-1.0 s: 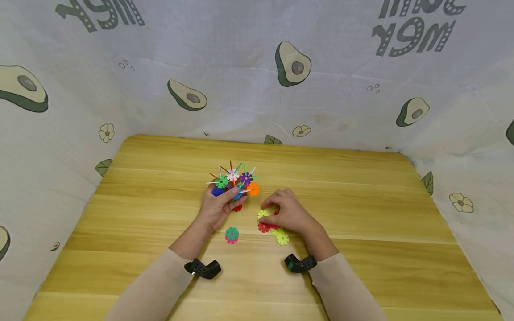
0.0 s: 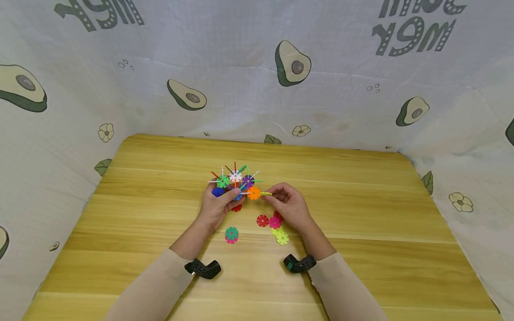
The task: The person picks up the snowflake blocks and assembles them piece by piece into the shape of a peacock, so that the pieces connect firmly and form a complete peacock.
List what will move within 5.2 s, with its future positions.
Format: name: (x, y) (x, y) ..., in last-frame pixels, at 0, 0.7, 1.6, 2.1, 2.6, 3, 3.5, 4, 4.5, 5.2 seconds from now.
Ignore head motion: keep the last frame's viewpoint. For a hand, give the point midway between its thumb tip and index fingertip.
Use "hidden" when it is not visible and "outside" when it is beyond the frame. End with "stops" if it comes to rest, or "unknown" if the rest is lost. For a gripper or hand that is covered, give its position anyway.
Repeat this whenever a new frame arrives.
yellow snowflake block: (266, 193) (266, 194) (264, 198) (260, 189) (262, 194) (261, 196) (261, 200) (263, 202) stops
red snowflake block: (263, 220) (263, 220) (263, 220) (263, 221) (264, 214) (266, 204) (266, 193) (263, 194) stops
right hand: (276, 197) (276, 196) (274, 199) (267, 210) (270, 220) (272, 209) (276, 194) (275, 194) (274, 197) (271, 200)

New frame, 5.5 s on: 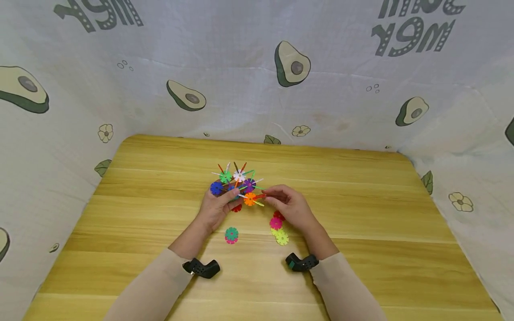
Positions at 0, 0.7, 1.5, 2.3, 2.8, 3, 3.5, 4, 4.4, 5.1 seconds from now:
multicolored snowflake block fan assembly: (238, 185) (238, 186) (247, 210) (250, 224) (249, 226) (250, 226) (247, 216) (249, 211) (251, 213) (253, 221)
yellow snowflake block: (259, 203) (250, 211) (224, 228) (220, 235) (219, 236) (221, 237) (222, 233) hidden hidden hidden
red snowflake block: (260, 196) (254, 205) hidden (228, 237) (227, 239) (227, 240) hidden hidden hidden hidden
pink snowflake block: (275, 223) (274, 217) (276, 199) (266, 194) (266, 197) (266, 199) (262, 190) (250, 181) (251, 182) (258, 189)
yellow snowflake block: (277, 232) (277, 232) (277, 232) (277, 232) (277, 232) (277, 232) (277, 232) (269, 222) (272, 218) (269, 194)
left hand: (244, 186) (242, 184) (255, 194) (261, 207) (262, 210) (262, 212) (259, 201) (258, 197) (260, 199) (262, 209)
right hand: (274, 198) (280, 221) (280, 201) (278, 194) (276, 197) (276, 198) (278, 194) (278, 222) (281, 219) (282, 194)

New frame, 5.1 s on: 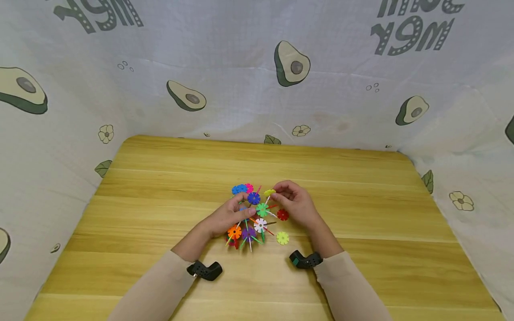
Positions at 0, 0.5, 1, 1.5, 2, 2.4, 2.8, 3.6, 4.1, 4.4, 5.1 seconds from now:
multicolored snowflake block fan assembly: (253, 221) (253, 221) (252, 223) (252, 225) (254, 220) (241, 186) (242, 183) (280, 180) (288, 181) stops
pink snowflake block: (259, 189) (259, 189) (260, 191) (259, 194) (256, 189) (213, 170) (216, 178) (255, 182) (267, 184) stops
yellow snowflake block: (269, 192) (266, 195) (265, 197) (264, 199) (261, 193) (220, 167) (222, 174) hidden hidden hidden hidden
left hand: (262, 208) (263, 208) (264, 208) (261, 213) (264, 203) (243, 179) (246, 181) (248, 184) (250, 198) (247, 201) (242, 194)
right hand: (282, 194) (280, 197) (279, 198) (278, 201) (278, 192) (274, 185) (271, 187) (309, 176) (323, 173) (316, 176) (291, 214)

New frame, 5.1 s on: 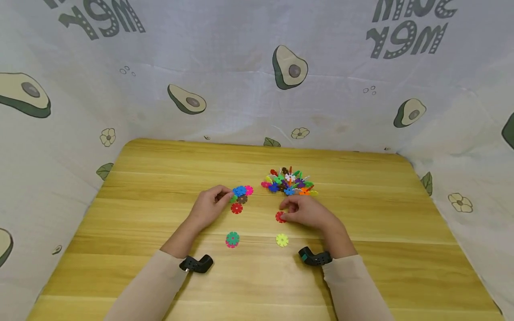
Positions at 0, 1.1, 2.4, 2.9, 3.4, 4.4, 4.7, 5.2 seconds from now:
light green snowflake block: (234, 199) (245, 208) (245, 201) (241, 193) (243, 195) (246, 202) (247, 202) (235, 187)
red snowflake block: (280, 217) (256, 205) (252, 193) (242, 183) (242, 186) hidden hidden (225, 186)
yellow snowflake block: (282, 240) (282, 240) (282, 240) (282, 240) (259, 215) (252, 196) (251, 196) (235, 177)
left hand: (241, 195) (252, 207) (251, 198) (243, 193) (248, 192) (252, 201) (253, 200) (238, 184)
right hand: (290, 215) (267, 207) (269, 192) (271, 221) (268, 220) (262, 205) (263, 204) (246, 216)

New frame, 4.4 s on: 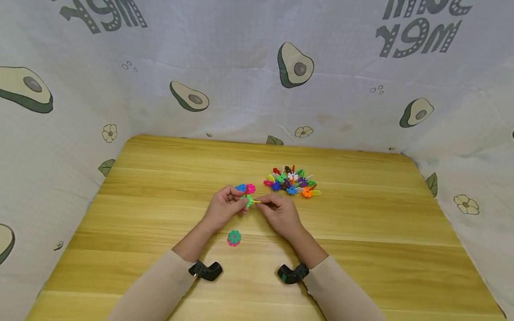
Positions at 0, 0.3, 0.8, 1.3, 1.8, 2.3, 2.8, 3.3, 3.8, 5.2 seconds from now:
light green snowflake block: (249, 202) (250, 201) (238, 187) (239, 187) (242, 190) (244, 193) (246, 196) (234, 186) (235, 187) (239, 193)
yellow snowflake block: (257, 202) (256, 202) (240, 180) (239, 180) (241, 183) (242, 186) (244, 188) (227, 182) (228, 189) (231, 197)
teal snowflake block: (234, 236) (234, 236) (234, 236) (240, 221) (254, 200) (254, 200) (254, 200) (242, 187) (243, 187) (245, 191)
pink snowflake block: (234, 244) (234, 244) (234, 244) (234, 224) (236, 216) (236, 216) (236, 216) (236, 216) (236, 216) (254, 196)
red snowflake block: (238, 207) (238, 207) (238, 207) (238, 207) (238, 207) (238, 207) (238, 207) (238, 207) (242, 207) (250, 206)
left hand: (254, 200) (256, 200) (241, 183) (244, 187) (249, 192) (251, 197) (252, 200) (240, 183) (244, 189) (247, 197)
right hand: (265, 205) (265, 204) (248, 215) (247, 224) (263, 203) (262, 203) (261, 203) (247, 215) (248, 216) (263, 200)

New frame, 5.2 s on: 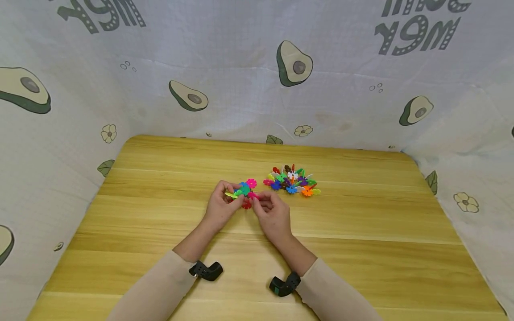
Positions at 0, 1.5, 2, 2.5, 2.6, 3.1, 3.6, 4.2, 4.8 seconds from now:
multicolored snowflake block fan assembly: (291, 181) (291, 181) (287, 180) (287, 177) (287, 177) (275, 179) (266, 189) stops
pink snowflake block: (267, 182) hidden (267, 182) (269, 185) (269, 186) (277, 198) (275, 211) stops
yellow snowflake block: hidden hidden hidden hidden hidden (276, 190) (272, 204) stops
light green snowflake block: (239, 193) (245, 198) (245, 198) (245, 198) (245, 198) (245, 197) (249, 199) stops
yellow snowflake block: (230, 195) (241, 207) (243, 208) (243, 209) (243, 209) (245, 208) (251, 209) stops
right hand: (263, 199) (271, 191) (304, 180) unknown

